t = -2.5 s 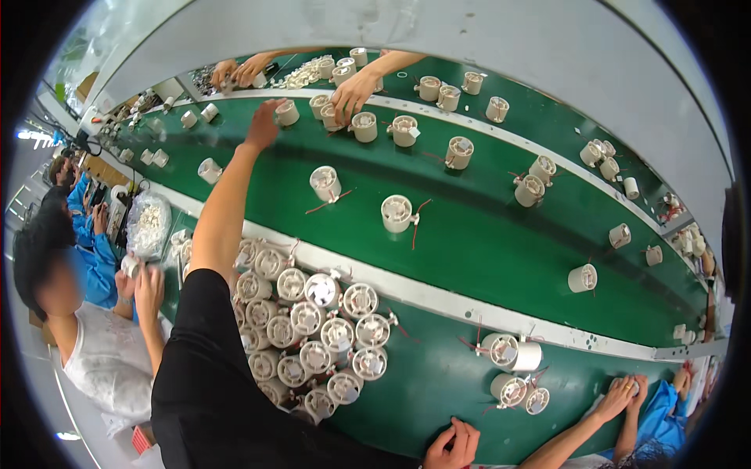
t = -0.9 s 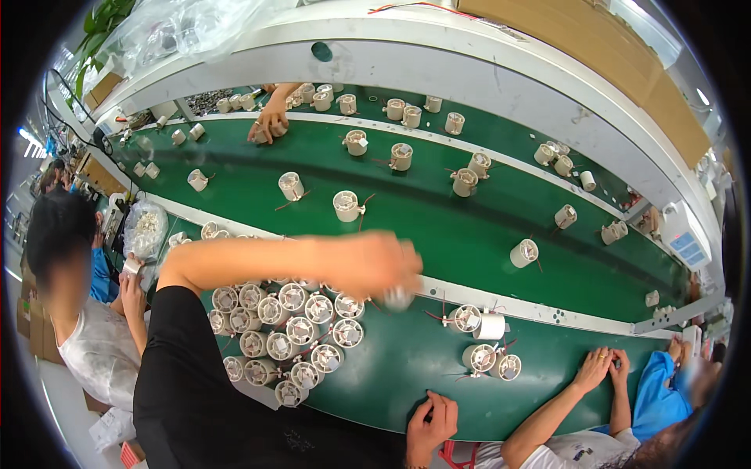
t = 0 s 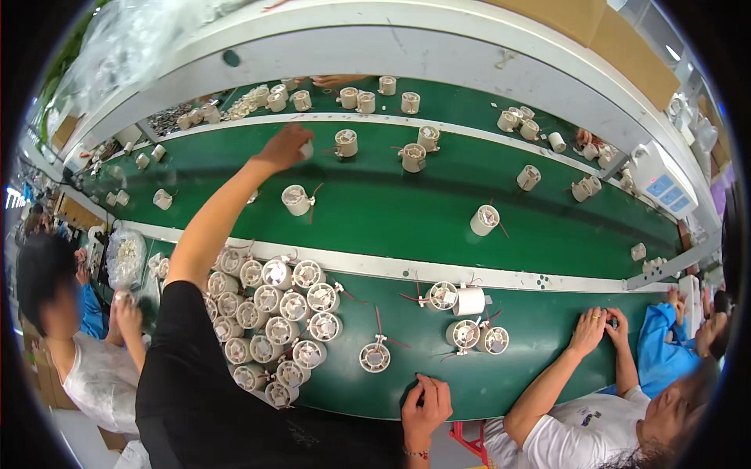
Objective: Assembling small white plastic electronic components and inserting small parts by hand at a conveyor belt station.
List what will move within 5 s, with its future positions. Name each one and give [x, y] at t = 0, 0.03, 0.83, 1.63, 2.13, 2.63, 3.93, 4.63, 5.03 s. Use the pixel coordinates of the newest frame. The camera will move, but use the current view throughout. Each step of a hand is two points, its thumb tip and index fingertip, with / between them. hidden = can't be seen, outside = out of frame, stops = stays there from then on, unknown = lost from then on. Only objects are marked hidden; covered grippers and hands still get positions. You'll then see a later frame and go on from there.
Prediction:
white cylindrical plastic housing with red wires: [305, 149] [305, 153] [415, 393] [421, 394] [423, 393] [395, 413] [386, 428] [379, 425] [378, 427]
left hand: [297, 159]/[310, 139] [298, 164]/[313, 144] [386, 413]/[405, 394] [414, 407]/[414, 382] [419, 403]/[424, 378] [394, 420]/[402, 393] [381, 445]/[408, 403] [381, 418]/[392, 409] [381, 426]/[388, 413]
right hand: [426, 385]/[423, 377] [426, 384]/[423, 377] [443, 385]/[437, 377] [426, 367]/[438, 370] [440, 369]/[447, 366] [425, 396]/[429, 392] [413, 402]/[415, 400] [400, 425]/[400, 423] [393, 428]/[397, 427]

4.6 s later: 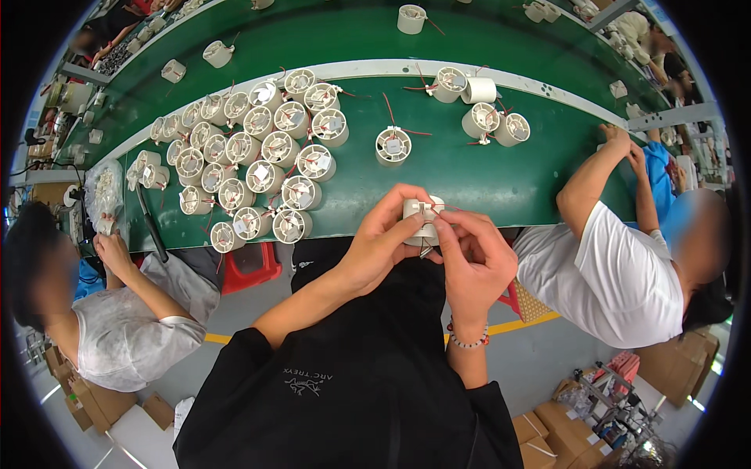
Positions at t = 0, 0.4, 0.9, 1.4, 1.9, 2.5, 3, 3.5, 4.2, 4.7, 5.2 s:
white cylindrical plastic housing with red wires: [421, 222] [423, 215] [428, 213] [435, 214] [438, 216] [431, 216] [427, 220] [435, 218] [425, 213] [434, 221] [436, 221]
left hand: [420, 217]/[429, 203] [425, 220]/[429, 202] [426, 223]/[432, 204] [426, 232]/[429, 208] [423, 236]/[432, 212] [427, 235]/[435, 206] [429, 246]/[438, 206] [428, 259]/[428, 224] [422, 248]/[430, 220] [427, 263]/[428, 220] [430, 268]/[432, 228]
right hand: [444, 221]/[445, 217] [440, 221]/[445, 215] [439, 221]/[449, 219] [435, 231]/[447, 232] [433, 236]/[447, 238] [436, 233]/[447, 228] [437, 230]/[447, 224] [428, 247]/[437, 242] [432, 248]/[440, 240] [430, 248]/[442, 239] [427, 254]/[444, 246]

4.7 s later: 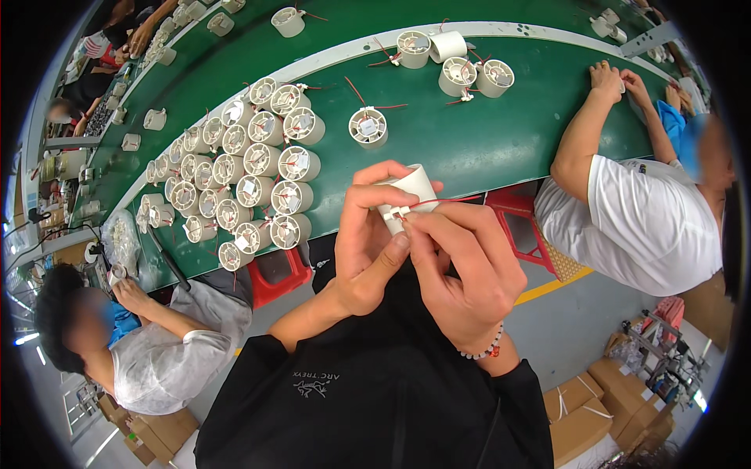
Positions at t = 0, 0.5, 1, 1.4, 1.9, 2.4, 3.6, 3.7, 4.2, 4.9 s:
white cylindrical plastic housing with red wires: [407, 196] [408, 196] [401, 196] [397, 195] [391, 196] [388, 179] [368, 160] [363, 160] [232, 89] [166, 104]
left hand: [414, 243]/[407, 195] [419, 248]/[410, 204] [418, 227]/[412, 182] [414, 219]/[407, 172] [402, 209]/[400, 165] [397, 179]/[397, 151] [365, 153]/[370, 134] [361, 154]/[366, 136] [219, 75]/[230, 76] [344, 135]/[332, 110]
right hand: [416, 225]/[421, 214] [412, 233]/[422, 222] [423, 209]/[431, 201] [427, 197]/[427, 187] [424, 189]/[404, 179] [411, 159]/[415, 150] [407, 173]/[401, 161] [399, 175]/[386, 164] [409, 149]/[387, 133] [454, 147]/[442, 135]

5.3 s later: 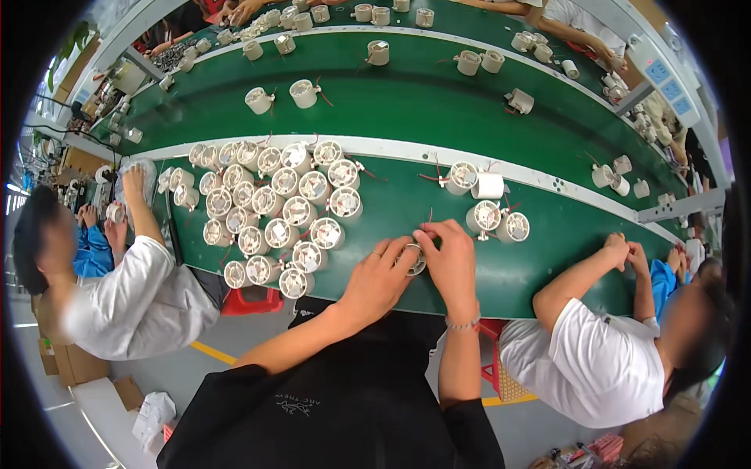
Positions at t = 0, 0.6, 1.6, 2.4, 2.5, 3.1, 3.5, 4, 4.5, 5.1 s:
white cylindrical plastic housing with red wires: [412, 259] [394, 311] [376, 314] [374, 307] [375, 306] [376, 303] [382, 299] [378, 298] [375, 264] [375, 265]
left hand: [409, 277]/[413, 249] [396, 282]/[412, 283] [389, 304]/[397, 286] [381, 318]/[386, 296] [380, 318]/[386, 296] [391, 309]/[400, 284] [398, 305]/[406, 274] [395, 304]/[406, 278] [381, 257]/[397, 238] [370, 254]/[390, 234]
right hand: [429, 232]/[427, 226] [415, 275]/[410, 260] [403, 309]/[401, 298] [390, 316]/[393, 306] [389, 317]/[394, 306] [399, 308]/[399, 304] [407, 301]/[409, 294] [402, 305]/[393, 285] [398, 277]/[405, 265] [395, 274]/[401, 259]

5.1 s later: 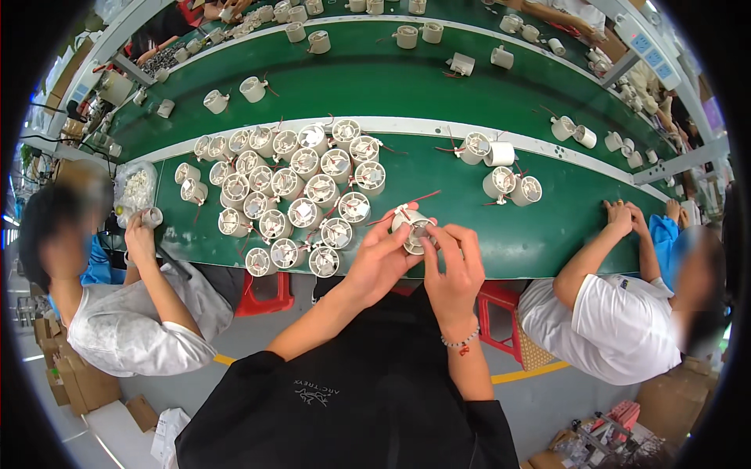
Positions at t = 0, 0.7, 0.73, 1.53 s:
white cylindrical plastic housing with red wires: [413, 231] [402, 222] [401, 223] [367, 105]
left hand: [403, 224]/[418, 204] [395, 221]/[394, 201] [396, 222]/[395, 200] [370, 114]/[373, 101]
right hand: [428, 242]/[435, 224] [410, 242]/[422, 229] [412, 243]/[424, 230] [472, 233]/[473, 228]

